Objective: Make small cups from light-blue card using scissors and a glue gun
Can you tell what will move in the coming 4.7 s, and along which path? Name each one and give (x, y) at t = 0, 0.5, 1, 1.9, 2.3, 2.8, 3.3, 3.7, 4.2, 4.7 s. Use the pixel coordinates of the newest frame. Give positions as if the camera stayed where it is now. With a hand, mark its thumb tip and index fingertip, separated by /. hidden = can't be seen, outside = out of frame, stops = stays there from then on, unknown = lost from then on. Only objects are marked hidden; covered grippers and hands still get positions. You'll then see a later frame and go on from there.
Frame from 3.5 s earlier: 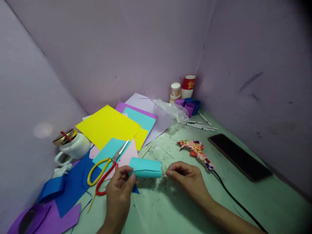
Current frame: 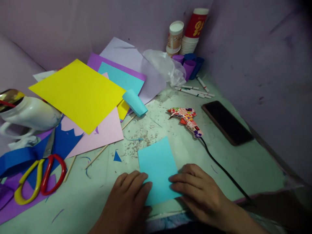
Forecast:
light-blue card piece: (158, 171) (158, 168) (157, 160) (156, 158) (154, 154) (151, 152) (156, 154) stops
left hand: (142, 200)/(153, 187) (149, 195)/(151, 183) (146, 171)/(142, 159) (147, 174)/(146, 158) (148, 163)/(146, 158) (141, 155)/(137, 145) (131, 154)/(139, 149) (133, 154)/(136, 163) (137, 155)/(140, 155) (138, 154)/(139, 159)
right hand: (180, 193)/(170, 190) (175, 194)/(171, 190) (177, 179)/(172, 173) (168, 174)/(164, 164) (167, 162)/(160, 156) (164, 153)/(158, 149) (166, 153)/(157, 148) (164, 150)/(155, 148) (166, 150)/(157, 148) (166, 150)/(157, 146)

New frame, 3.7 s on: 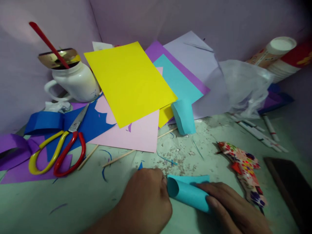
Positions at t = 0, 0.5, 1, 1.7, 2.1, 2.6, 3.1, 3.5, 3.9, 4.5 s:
light-blue card piece: (188, 191) (192, 192) (194, 193) (215, 218) (208, 222) (215, 231) outside (210, 216) hidden outside
left hand: (163, 177)/(163, 192) (168, 182)/(173, 186) (171, 183)/(173, 193) (186, 198)/(183, 200) (187, 202)/(177, 192) (188, 205)/(179, 195) outside (181, 209)/(177, 193) unknown
right hand: (212, 200)/(197, 189) (213, 200)/(199, 189) (214, 201)/(201, 187) (238, 233)/(232, 198) (241, 225)/(231, 210) (256, 231)/(249, 228) outside (243, 221)/(252, 208) outside/(279, 232) outside/(259, 227)

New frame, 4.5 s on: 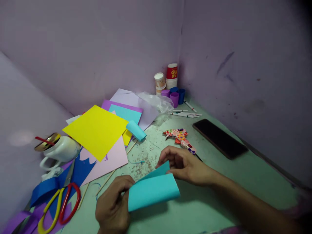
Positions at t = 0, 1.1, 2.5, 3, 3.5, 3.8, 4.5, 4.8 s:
light-blue card piece: (154, 189) (149, 179) (154, 183) (145, 196) (144, 185) (142, 185) (142, 187) (144, 185)
left hand: (134, 187)/(136, 191) (145, 176)/(142, 174) (134, 186)/(134, 190) (133, 193)/(138, 200) (138, 186)/(140, 175) (136, 187)/(143, 176) (133, 189)/(140, 168) (137, 187)/(143, 181)
right hand: (167, 176)/(161, 164) (163, 163)/(157, 163) (164, 169)/(163, 164) (151, 219)/(139, 193) (148, 199)/(140, 188) (148, 199)/(138, 189) (145, 194)/(135, 187) (146, 191)/(135, 185)

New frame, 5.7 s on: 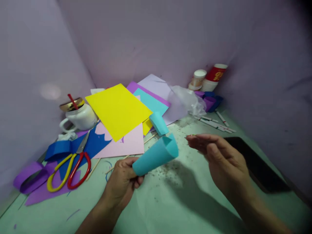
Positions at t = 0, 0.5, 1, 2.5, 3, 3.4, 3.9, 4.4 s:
light-blue card piece: (156, 155) (171, 173) (184, 180) (176, 193) outside outside (165, 171) (173, 181)
left hand: (145, 173)/(147, 170) (160, 176)/(154, 181) unknown
right hand: (203, 147)/(193, 138) (193, 167)/(179, 154) (192, 168)/(187, 166) (199, 190)/(200, 182) (217, 222)/(209, 223) (213, 211)/(209, 213) (184, 166)/(183, 160) (188, 168)/(193, 160)

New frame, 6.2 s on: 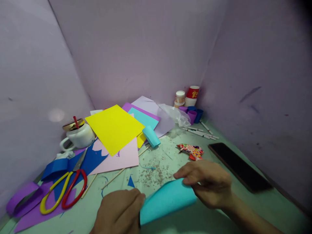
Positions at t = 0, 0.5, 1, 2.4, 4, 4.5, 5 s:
light-blue card piece: (168, 200) (164, 206) (166, 209) (166, 211) (191, 214) (176, 218) (167, 196)
left hand: (134, 210)/(143, 200) (137, 208)/(148, 199) (138, 212)/(148, 209) (137, 211)/(149, 213) unknown
right hand: (188, 182)/(184, 188) (177, 198)/(169, 198) (183, 203)/(177, 207) (183, 209)/(180, 217) outside/(160, 210) outside outside/(156, 197)

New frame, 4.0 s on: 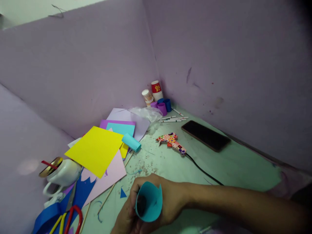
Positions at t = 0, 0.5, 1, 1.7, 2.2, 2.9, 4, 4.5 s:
light-blue card tube: (132, 142) (132, 142) (132, 142) (129, 142) (142, 169) (141, 164) (135, 168) (140, 172)
light-blue card piece: (149, 201) (137, 211) (136, 196) (86, 176) (83, 170) (94, 160) stops
right hand: outside/(135, 210) outside outside/(128, 201) (125, 150)/(130, 139) (135, 187)/(137, 165) (139, 160)/(138, 161) (141, 171)/(145, 164) (139, 182)/(143, 178)

